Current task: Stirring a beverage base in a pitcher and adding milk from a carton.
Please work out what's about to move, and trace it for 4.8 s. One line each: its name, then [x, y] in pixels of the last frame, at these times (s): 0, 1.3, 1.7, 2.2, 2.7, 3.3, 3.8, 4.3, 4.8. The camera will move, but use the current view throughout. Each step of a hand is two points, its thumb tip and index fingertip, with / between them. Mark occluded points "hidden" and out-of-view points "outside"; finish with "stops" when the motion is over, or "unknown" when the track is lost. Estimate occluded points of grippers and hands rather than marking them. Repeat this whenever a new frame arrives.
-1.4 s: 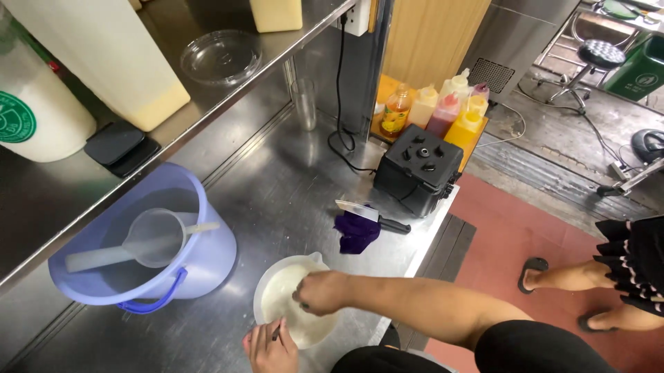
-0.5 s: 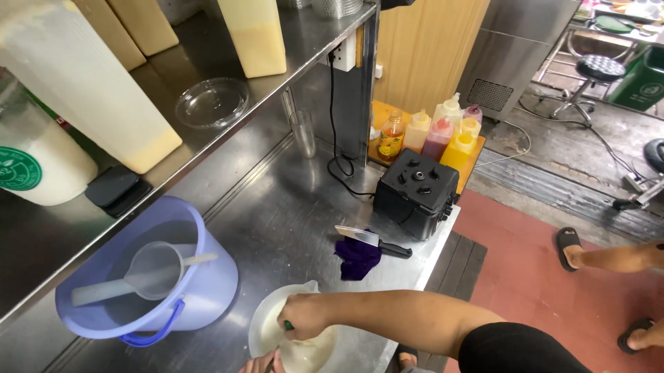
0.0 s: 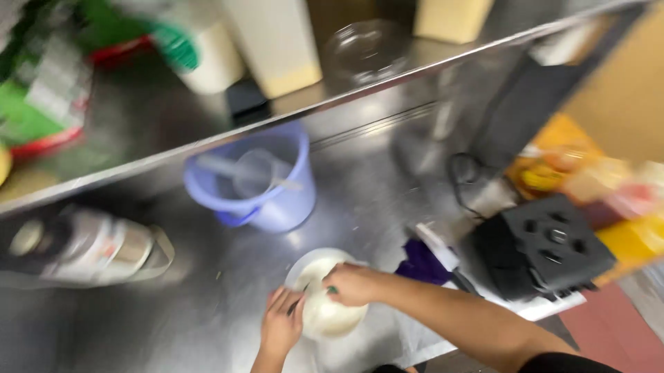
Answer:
green-handled ladle: [331, 290] [329, 287] [330, 284] [341, 285] [350, 291] [318, 294] [338, 284] [349, 284] [358, 283]
thin black-handled metal spoon: [297, 301] [292, 309] [294, 307] [281, 302] [267, 312] [277, 328] [266, 331] [257, 333] [278, 307]
left hand: [302, 299]/[302, 297] [294, 303]/[294, 305] [295, 304]/[296, 304] [283, 303]/[283, 303] [273, 306]/[271, 308] [278, 325]/[279, 327] [268, 332]/[266, 333] [257, 333]/[254, 336] [280, 306]/[279, 311]
right hand: [332, 297]/[330, 292] [325, 299]/[326, 295] [325, 295]/[325, 290] [350, 282]/[345, 279] [363, 294]/[359, 284] [324, 312]/[319, 297] [341, 284]/[339, 279] [359, 273]/[358, 275] [366, 275]/[365, 278]

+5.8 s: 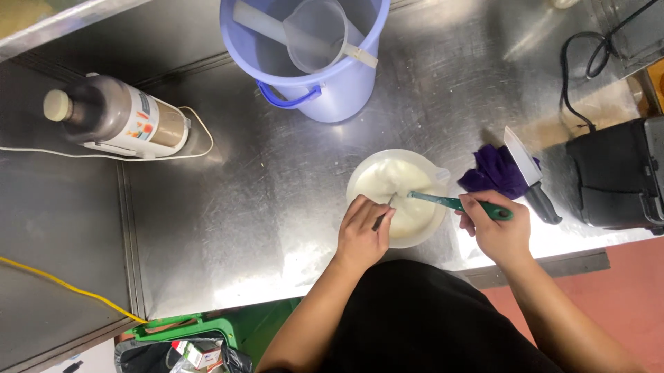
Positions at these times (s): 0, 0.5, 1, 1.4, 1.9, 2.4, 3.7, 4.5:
thin black-handled metal spoon: [385, 210] [379, 212] [374, 202] [371, 199] [370, 201] [357, 201] [377, 196] [374, 190]
left hand: [390, 210]/[387, 210] [385, 214]/[383, 214] [379, 204]/[376, 207] [379, 197]/[378, 200] [375, 197]/[373, 201] [366, 198]/[367, 199] [386, 196]/[384, 198] [380, 188]/[377, 194]
right hand: [467, 200]/[460, 201] [473, 205]/[465, 205] [465, 209]/[458, 213] [455, 214]/[450, 212] [459, 213]/[452, 212] [463, 211]/[455, 208] [458, 212]/[451, 209] [456, 212]/[450, 208]

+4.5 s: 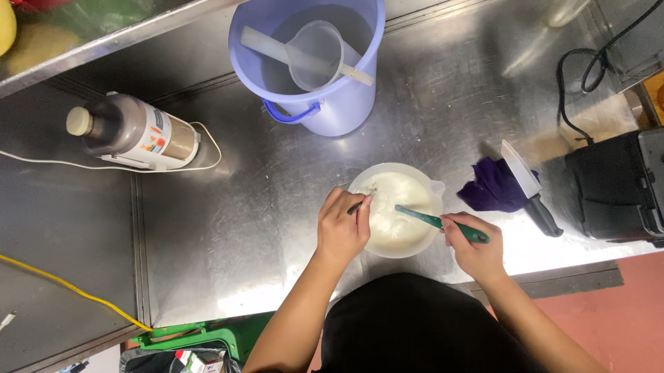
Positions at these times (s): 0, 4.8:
green-handled ladle: [434, 221] [355, 208]
thin black-handled metal spoon: [362, 202] [434, 208]
left hand: [368, 200]/[366, 206] [366, 213]/[356, 204]
right hand: [446, 224]/[441, 219] [431, 213]/[436, 209]

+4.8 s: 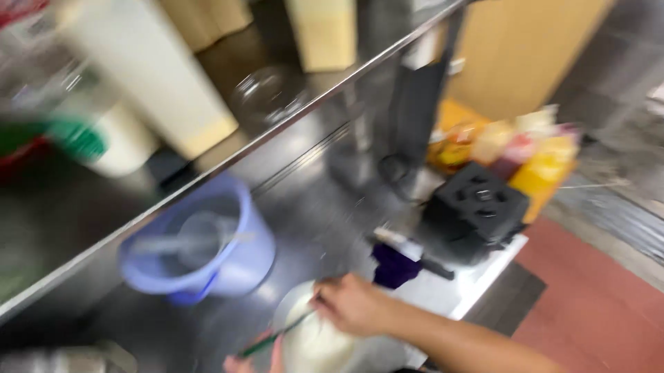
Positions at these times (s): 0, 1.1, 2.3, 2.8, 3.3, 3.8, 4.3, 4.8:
green-handled ladle: [268, 340] [262, 358] [273, 365] [271, 369] [267, 372] [261, 370] [265, 372] outside
thin black-handled metal spoon: [314, 304] [354, 292] [305, 332] [310, 323] [294, 322] [311, 319] [306, 326] [300, 330]
left hand: [280, 338]/[266, 336] [244, 353]/[256, 368] [252, 361]/outside [252, 367]/outside outside stops
right hand: [313, 310]/[317, 303] [369, 281]/[368, 282] [311, 332]/[313, 325] [309, 325]/[314, 320] [302, 322]/[306, 318] [311, 320]/[313, 315] [310, 318]/[316, 314] [305, 317]/[310, 312]

